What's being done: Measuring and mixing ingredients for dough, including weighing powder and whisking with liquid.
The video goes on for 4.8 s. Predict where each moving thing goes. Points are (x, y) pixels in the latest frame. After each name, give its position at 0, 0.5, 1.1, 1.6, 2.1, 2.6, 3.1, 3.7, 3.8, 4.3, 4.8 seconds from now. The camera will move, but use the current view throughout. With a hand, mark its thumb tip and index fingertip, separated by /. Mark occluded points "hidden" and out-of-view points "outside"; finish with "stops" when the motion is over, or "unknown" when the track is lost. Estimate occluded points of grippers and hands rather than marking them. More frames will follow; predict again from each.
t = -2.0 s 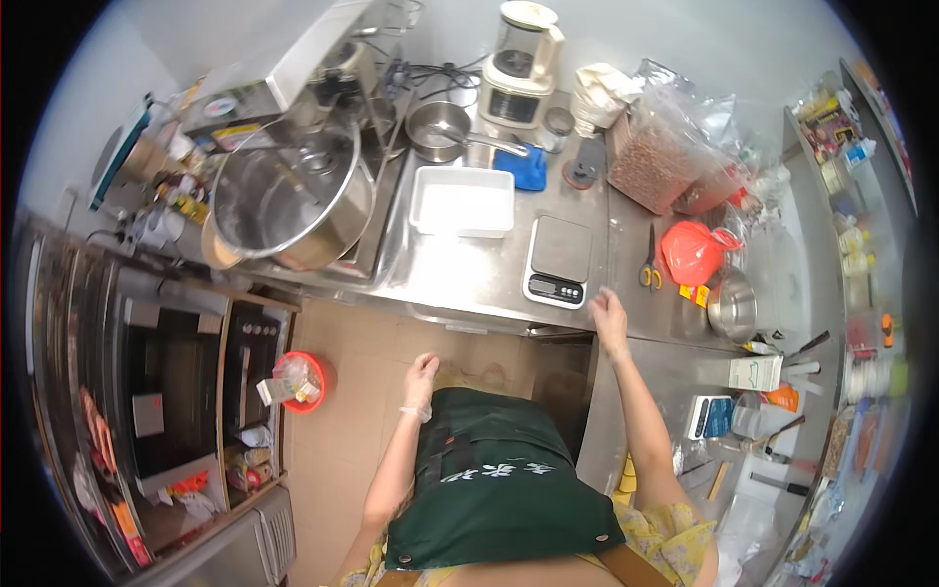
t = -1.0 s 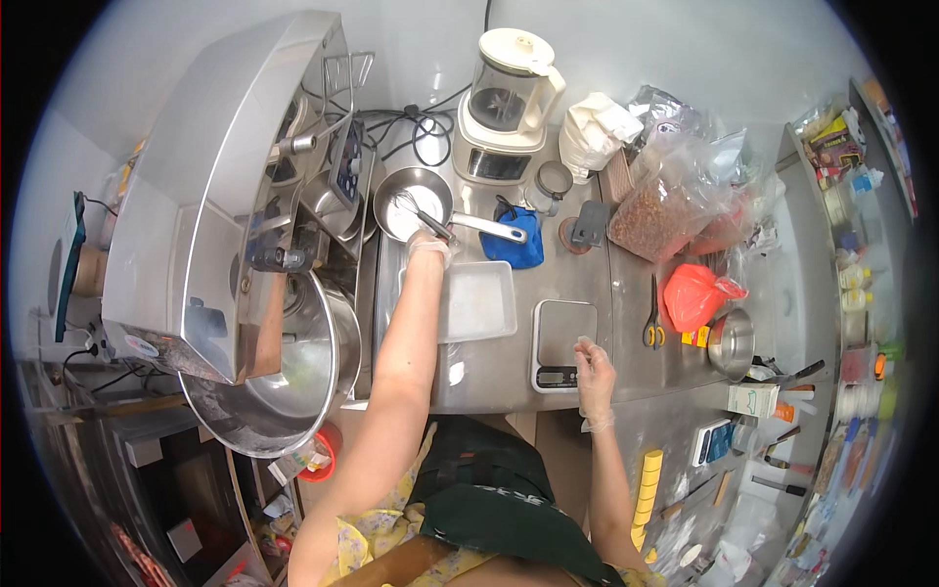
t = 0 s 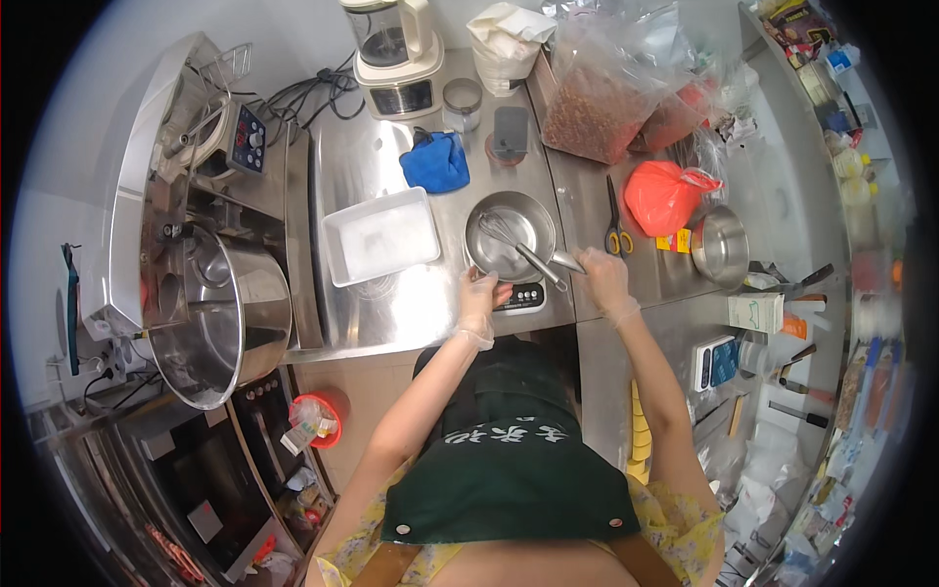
left hand: (495, 271)/(475, 267) (418, 332)/(411, 322) (412, 327)/(403, 317) (414, 322)/(405, 312) (446, 320)/(429, 308) (442, 333)/(430, 319) (440, 343)/(431, 331) (445, 341)/(435, 329) stops
right hand: (579, 273)/(573, 252) (523, 319)/(525, 298) (527, 318)/(531, 295) (726, 364)/(725, 363) (748, 375)/(741, 376) (747, 369)/(747, 379) (764, 375)/(758, 378) (760, 378)/(755, 379) (758, 379)/(753, 379) (755, 378)/(751, 380) (751, 372)/(746, 371)

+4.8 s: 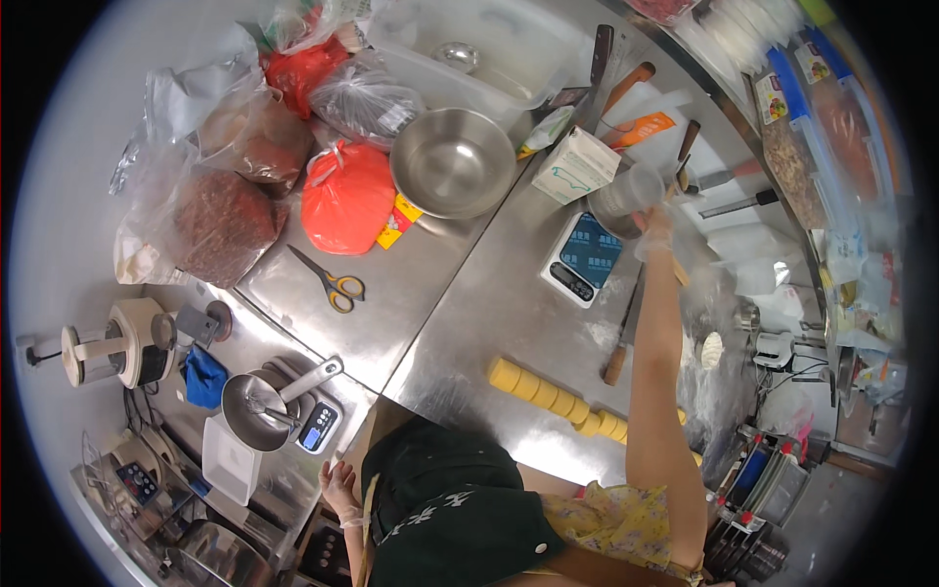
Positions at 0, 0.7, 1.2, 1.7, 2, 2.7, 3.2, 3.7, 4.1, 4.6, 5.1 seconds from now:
clear plastic measuring cup: (631, 192) (645, 197) (644, 231) (446, 308) (409, 297) (397, 314) (418, 318) (412, 332) (417, 325) (417, 338) (348, 455)
shallow round metal dish: (616, 213) (631, 213) (625, 247) (428, 333) (397, 323) (379, 355) stops
right hand: (654, 203)/(647, 206) (639, 236)/(639, 243) (655, 272)/(647, 274) (484, 329)/(488, 338) (452, 314)/(458, 322) (420, 286)/(420, 279) (449, 295)/(446, 283) (444, 311)/(440, 299) (447, 303)/(445, 294) (441, 319)/(441, 308) (357, 435)/(354, 425)

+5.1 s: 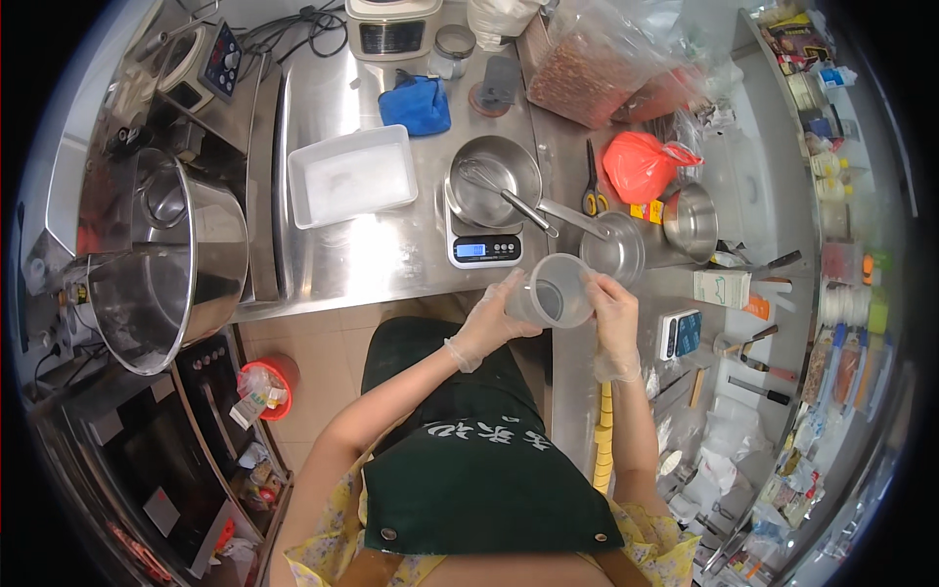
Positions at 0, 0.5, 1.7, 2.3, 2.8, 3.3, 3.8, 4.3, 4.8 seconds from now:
clear plastic measuring cup: (553, 292) (535, 257) (547, 266) (548, 265) (549, 266) (548, 263) (544, 254) (546, 260) (548, 265)
left hand: (537, 334)/(520, 270) (536, 291)/(526, 261) (549, 291)/(542, 281) (550, 290)/(546, 280) (549, 290)/(548, 280) (548, 287)/(546, 277) (546, 281)/(539, 267) (547, 283)/(544, 275) (549, 285)/(547, 284)
right hand: (591, 285)/(584, 278) (567, 230)/(563, 220) (573, 225)/(569, 220) (572, 224)/(568, 219) (570, 222)/(566, 218) (568, 220)/(566, 215) (569, 213)/(563, 207) (565, 214)/(561, 211) (567, 216)/(563, 215)

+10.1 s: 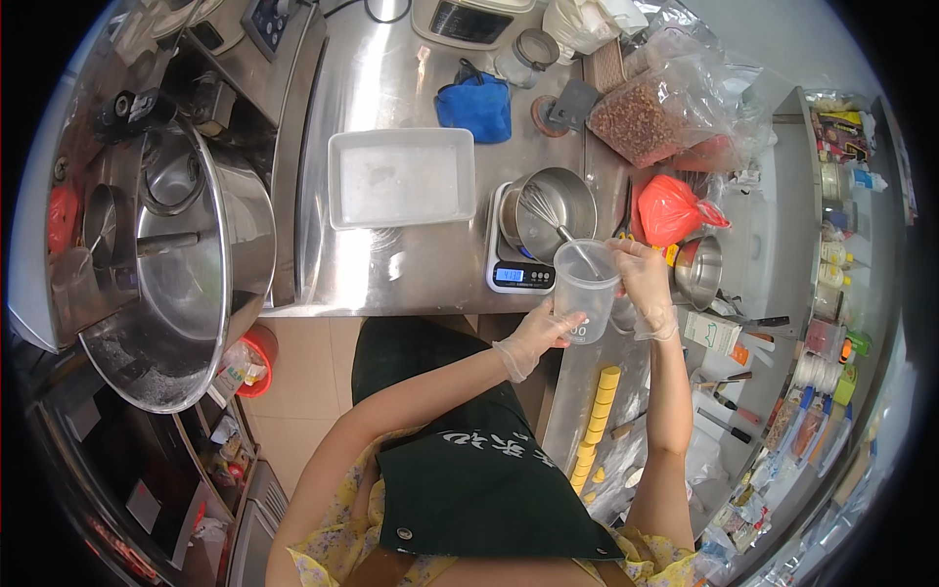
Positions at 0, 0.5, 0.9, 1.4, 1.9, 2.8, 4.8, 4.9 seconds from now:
clear plastic measuring cup: (584, 291) (586, 293) (581, 298) (581, 301) (584, 301) (702, 344) (698, 359) (713, 366)
left hand: (585, 314)/(571, 298) (585, 316)/(572, 301) (582, 316)/(570, 310) (581, 316)/(573, 309) (585, 319)/(571, 303) (602, 348)/(606, 307) (632, 296)/(624, 277) (630, 296)/(624, 279)
right hand: (620, 257)/(612, 246) (620, 257)/(611, 247) (614, 256)/(606, 249) (616, 257)/(608, 250) (620, 260)/(612, 250) (691, 345)/(685, 337) (642, 364)/(639, 366) (662, 377)/(657, 375)

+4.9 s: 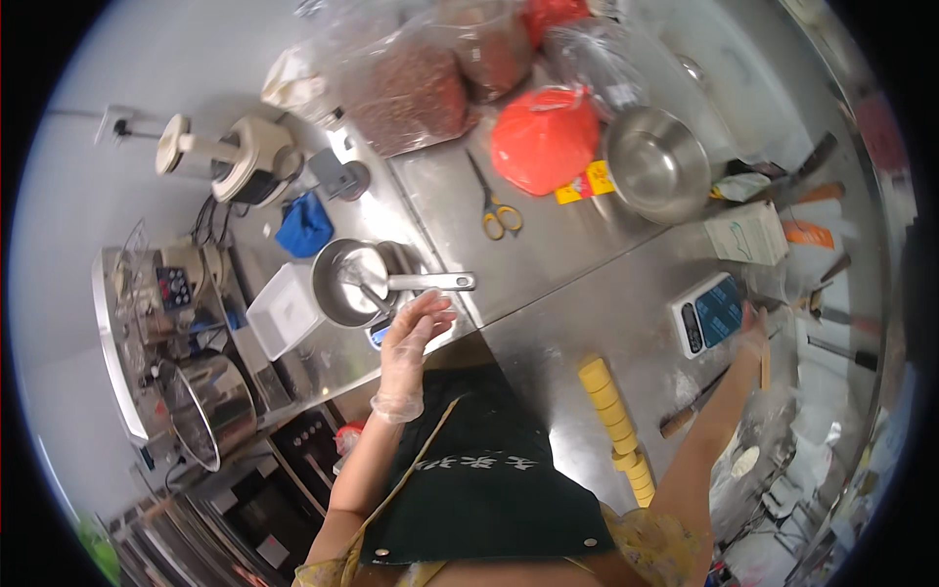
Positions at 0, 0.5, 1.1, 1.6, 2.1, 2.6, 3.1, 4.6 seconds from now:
filled red plastic bag with handles: (544, 139) (544, 139) (537, 142) (523, 140) (537, 221) (539, 300) (558, 303) (573, 298)
left hand: (430, 317)/(436, 295) (334, 303)/(315, 272) (328, 341)/(321, 330) (424, 253)/(421, 229) (555, 164)/(562, 148) (505, 253)/(503, 221) (544, 274)/(541, 274) (616, 351)/(653, 340)
right hand: (751, 309)/(748, 307) (681, 326)/(678, 317) (585, 125)/(591, 115) (571, 95)/(565, 84) (608, 243)/(597, 192) (616, 323)/(623, 298) (612, 310)/(609, 297) (667, 351)/(683, 308)

